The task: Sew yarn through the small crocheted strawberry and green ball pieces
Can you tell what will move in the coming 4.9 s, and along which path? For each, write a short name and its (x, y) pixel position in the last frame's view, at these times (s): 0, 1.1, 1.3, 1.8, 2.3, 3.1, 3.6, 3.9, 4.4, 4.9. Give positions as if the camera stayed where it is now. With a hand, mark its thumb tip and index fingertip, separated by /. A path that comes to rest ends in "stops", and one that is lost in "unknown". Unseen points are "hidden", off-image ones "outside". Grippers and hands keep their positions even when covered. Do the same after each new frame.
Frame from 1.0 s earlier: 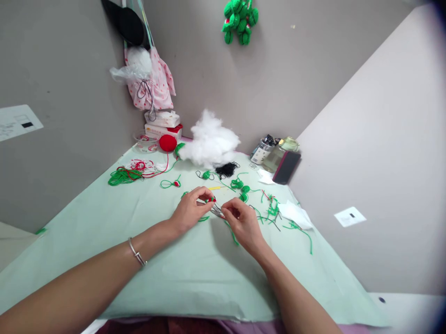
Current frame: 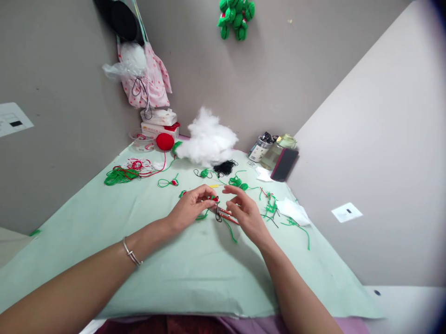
small red and green crocheted strawberry piece: (215, 199) (218, 207) (218, 207) (216, 202) (216, 201) (220, 208) (221, 208) (222, 207) (219, 204) (218, 207)
sewing needle threaded with black yarn: (217, 212) (217, 211) (217, 215) (218, 213) (217, 212) (221, 215) (231, 201) (235, 203) (246, 200) (225, 205)
left hand: (216, 203)/(216, 200) (217, 204)/(219, 208) (215, 203)/(218, 207) (210, 199)/(216, 202) (211, 202)/(216, 204) (222, 209)/(222, 208) (224, 211)/(221, 208) (225, 210)/(221, 208) (224, 208)/(220, 206) (220, 200)/(217, 201)
right hand: (226, 203)/(222, 193) (220, 210)/(220, 209) (218, 211)/(218, 211) (219, 212)/(215, 206) (219, 210)/(218, 207) (223, 205)/(223, 209) (235, 192)/(237, 197) (240, 190)/(244, 197) (250, 184)/(254, 191) (224, 208)/(222, 204)

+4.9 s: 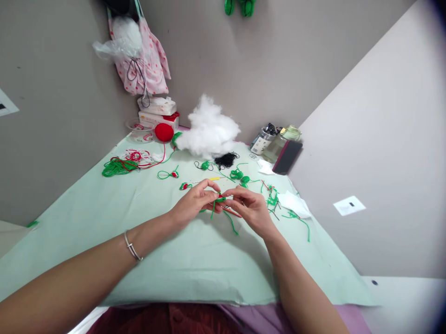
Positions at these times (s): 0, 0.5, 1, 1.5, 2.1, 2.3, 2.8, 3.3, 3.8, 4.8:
small red and green crocheted strawberry piece: (220, 199) (222, 194) (218, 189) (217, 189) (218, 190) (217, 190) (221, 193) stops
right hand: (226, 201)/(224, 197) (232, 190)/(228, 190) (234, 192)/(229, 193) (235, 194)/(227, 196) (235, 195)/(228, 198) (236, 194)/(228, 198) (234, 197)/(228, 200) (231, 198)/(228, 200) stops

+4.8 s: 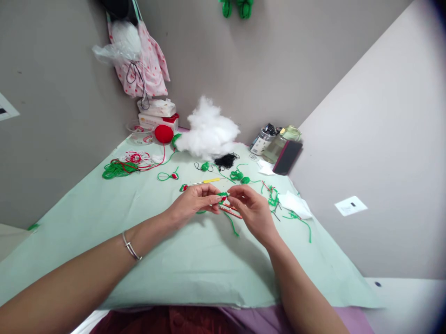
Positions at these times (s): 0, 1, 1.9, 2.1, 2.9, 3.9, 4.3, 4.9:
small red and green crocheted strawberry piece: (223, 197) (217, 195) (219, 194) (219, 194) (218, 193) (227, 207) (230, 211) (228, 206)
sewing needle threaded with black yarn: (227, 197) (213, 256) (223, 202) (223, 202) (221, 202) (224, 213) (233, 199) (248, 185)
left hand: (224, 198)/(220, 199) (219, 198)/(212, 195) (221, 196)/(213, 193) (222, 196)/(214, 195) (219, 195)/(215, 195) (224, 207)/(225, 209) (229, 212)/(227, 210) (229, 205)/(224, 204)
right hand: (229, 197)/(228, 197) (218, 258)/(220, 264) (229, 201)/(227, 207) (229, 202)/(227, 208) (236, 190)/(234, 193) (227, 200)/(228, 205) (237, 189)/(239, 197) (252, 179)/(250, 180)

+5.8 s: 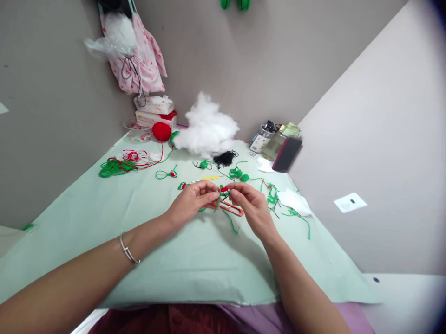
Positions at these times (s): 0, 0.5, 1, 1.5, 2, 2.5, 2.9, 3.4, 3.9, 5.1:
small red and green crocheted strawberry piece: (223, 191) (220, 189) (219, 190) (222, 194) (222, 195) (223, 192) (221, 193) (221, 192) (222, 195) (224, 204)
sewing needle threaded with black yarn: (229, 193) (228, 191) (227, 193) (228, 196) (228, 198) (228, 197) (227, 197) (227, 197) (226, 202) (225, 209)
left hand: (222, 193)/(218, 195) (220, 192)/(213, 192) (219, 193)/(213, 194) (219, 192)/(218, 194) (221, 194)/(218, 196) (217, 187)/(214, 185) (214, 186)/(217, 189) (220, 193)/(218, 193) (222, 195)/(219, 195) (227, 203)/(220, 204)
right hand: (231, 190)/(227, 190) (237, 192)/(229, 194) (237, 194)/(227, 197) (235, 194)/(227, 198) (231, 195)/(230, 200) (232, 194)/(229, 198) (231, 195)/(228, 200) (233, 195)/(227, 196) (228, 196)/(230, 202) (231, 191)/(230, 195)

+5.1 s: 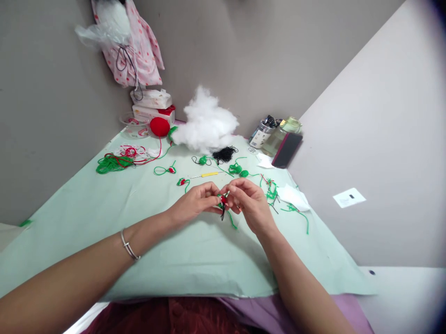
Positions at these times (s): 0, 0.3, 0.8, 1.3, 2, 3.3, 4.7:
small red and green crocheted strawberry piece: (223, 199) (222, 198) (224, 201) (222, 194) (213, 187) stops
sewing needle threaded with black yarn: (224, 204) (220, 206) (251, 185) (253, 183) (226, 191) (222, 197) (221, 194)
left hand: (226, 199)/(219, 199) (227, 196)/(220, 198) (227, 202)/(222, 202) (224, 198)/(221, 195) (221, 192)/(212, 188) (220, 194)/(210, 192) (221, 192)/(213, 191)
right hand: (231, 187)/(230, 191) (226, 191)/(228, 195) (258, 172)/(262, 179) (264, 170)/(268, 178) (231, 194)/(232, 201) (226, 200)/(229, 207) (225, 195)/(226, 201)

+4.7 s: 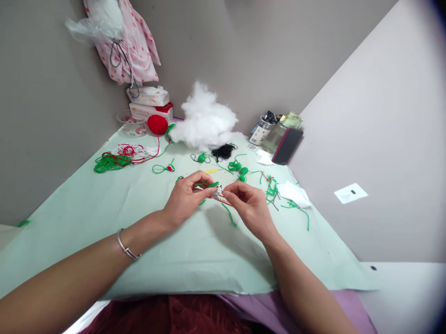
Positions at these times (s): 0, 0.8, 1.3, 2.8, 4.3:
small red and green crocheted strawberry piece: (213, 186) (212, 187) (218, 188) (222, 188) (215, 189)
sewing needle threaded with black yarn: (220, 192) (219, 193) (222, 194) (223, 181) (219, 189)
left hand: (220, 189)/(212, 189) (218, 190)/(210, 188) (217, 191)/(209, 189) (223, 186)/(221, 177) (221, 192)/(212, 188)
right hand: (224, 192)/(225, 199) (222, 195)/(225, 202) (224, 191)/(226, 198) (229, 189)/(227, 190) (224, 202)/(216, 204)

